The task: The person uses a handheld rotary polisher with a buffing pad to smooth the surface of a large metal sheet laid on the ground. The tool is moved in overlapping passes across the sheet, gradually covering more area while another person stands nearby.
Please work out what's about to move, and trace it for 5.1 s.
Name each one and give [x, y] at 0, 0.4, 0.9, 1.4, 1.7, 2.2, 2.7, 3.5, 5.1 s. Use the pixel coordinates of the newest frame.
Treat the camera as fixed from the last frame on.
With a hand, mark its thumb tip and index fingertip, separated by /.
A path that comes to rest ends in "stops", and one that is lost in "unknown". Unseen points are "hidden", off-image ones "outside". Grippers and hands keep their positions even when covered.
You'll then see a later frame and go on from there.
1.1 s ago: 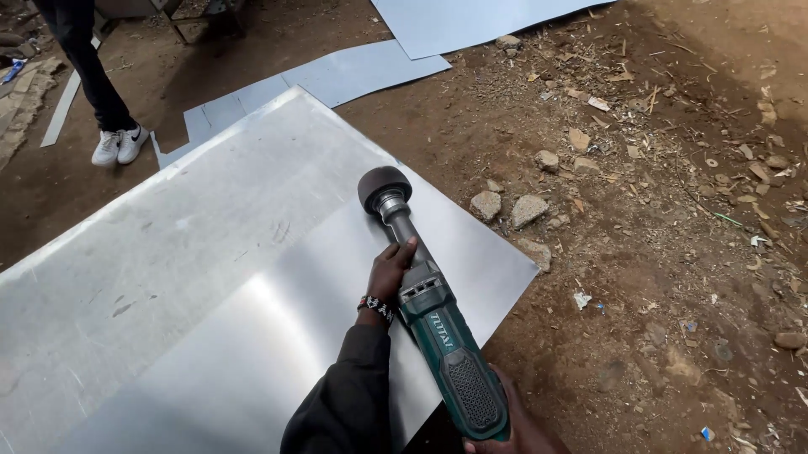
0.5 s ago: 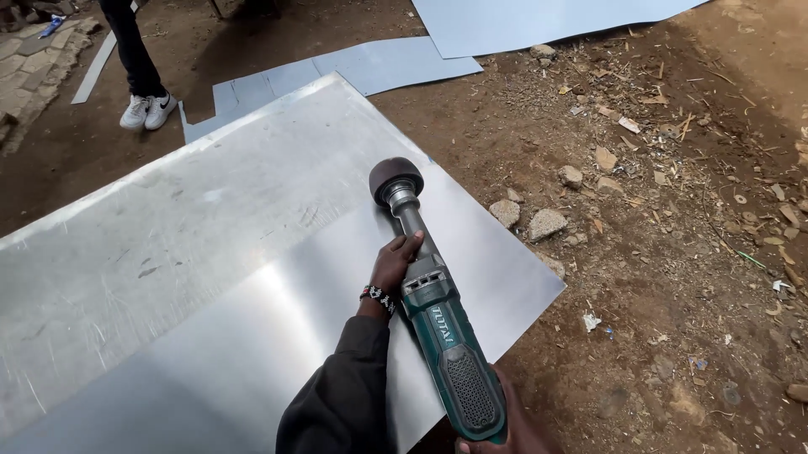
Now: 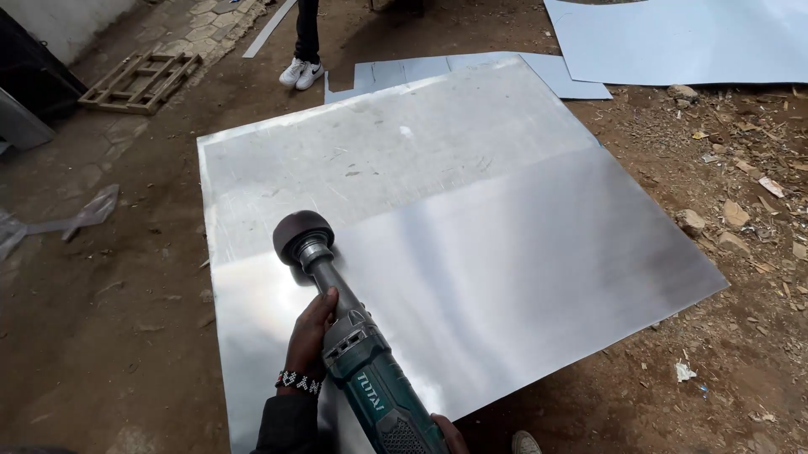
green rotary polisher with buffing wheel: [360, 354] [267, 393] [481, 307] [592, 251] [621, 233] [511, 294] [315, 378] [471, 315] [389, 356]
left hand: [352, 278]/[358, 287] [245, 316]/[260, 311] [468, 241]/[465, 255] [596, 193]/[582, 206] [631, 180]/[622, 190] [526, 218]/[518, 230] [286, 313]/[302, 309] [457, 250]/[456, 262] [369, 289]/[376, 294]

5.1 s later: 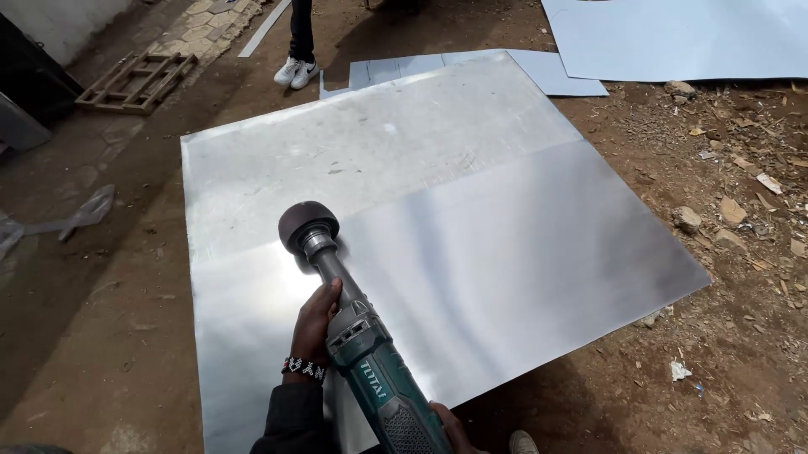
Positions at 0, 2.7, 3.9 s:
green rotary polisher with buffing wheel: [361, 348] [254, 395] [604, 266]
left hand: [338, 281]/[348, 286] [221, 329]/[239, 328] [609, 206]/[597, 220]
right hand: [420, 446]/[429, 403] outside/[348, 435] [605, 386]/[638, 335]

